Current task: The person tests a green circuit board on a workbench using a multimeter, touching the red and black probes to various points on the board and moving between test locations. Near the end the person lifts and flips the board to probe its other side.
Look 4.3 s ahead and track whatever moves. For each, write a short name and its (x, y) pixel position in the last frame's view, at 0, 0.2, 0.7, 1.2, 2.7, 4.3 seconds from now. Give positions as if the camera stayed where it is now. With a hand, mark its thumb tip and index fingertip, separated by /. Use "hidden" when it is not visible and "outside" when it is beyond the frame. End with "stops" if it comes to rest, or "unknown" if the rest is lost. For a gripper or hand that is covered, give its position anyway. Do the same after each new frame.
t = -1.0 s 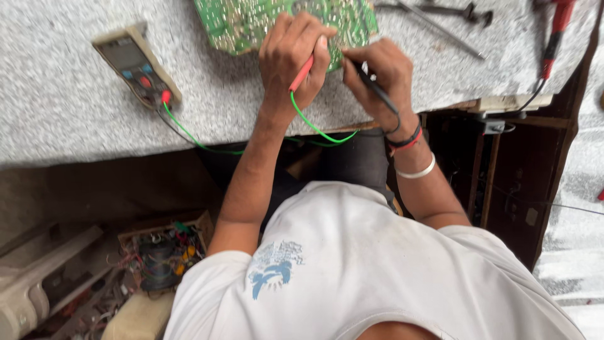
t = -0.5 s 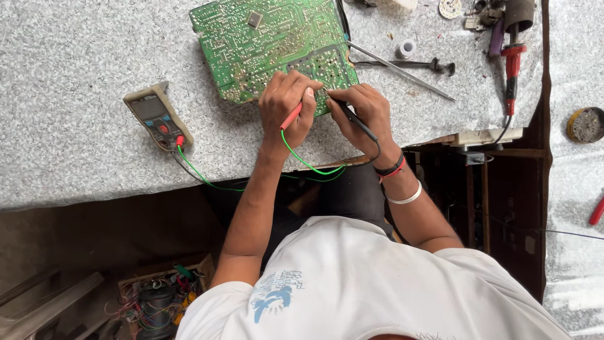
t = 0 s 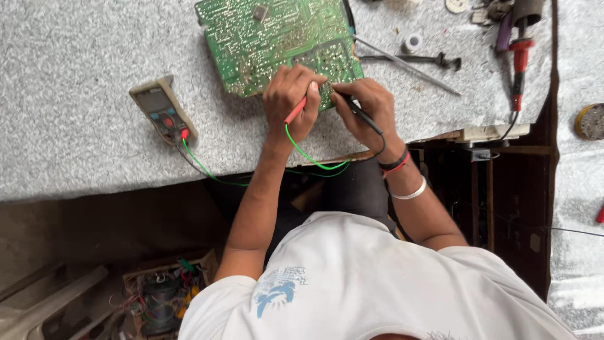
red multimeter probe: (299, 107) (298, 109) (302, 113) (300, 115) (291, 118) (300, 123)
black multimeter probe: (360, 112) (376, 116) (371, 116) (381, 111) (359, 110) (379, 95)
right hand: (334, 100)/(336, 91) (346, 100)/(347, 96) (349, 100)/(350, 94) (347, 94)/(351, 83) (340, 97)/(341, 84) (355, 74)/(356, 60)

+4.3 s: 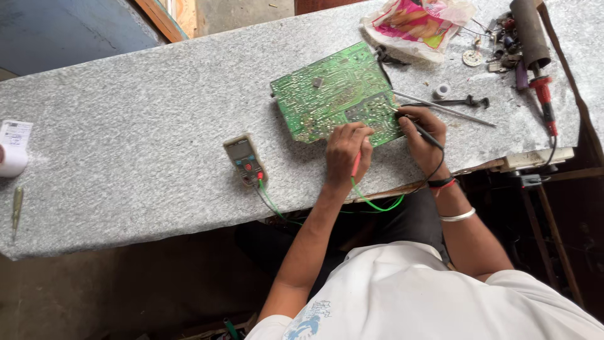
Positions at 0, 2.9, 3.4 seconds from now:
green circuit board: (335, 96) (349, 111) (370, 76)
red multimeter probe: (357, 159) (320, 97) (274, 71)
black multimeter probe: (422, 131) (432, 118) (441, 84)
left hand: (367, 135)/(372, 127) (340, 81)/(331, 91) (280, 50)/(283, 45)
right hand: (398, 117)/(398, 106) (413, 117)/(416, 115) (404, 92)/(430, 81)

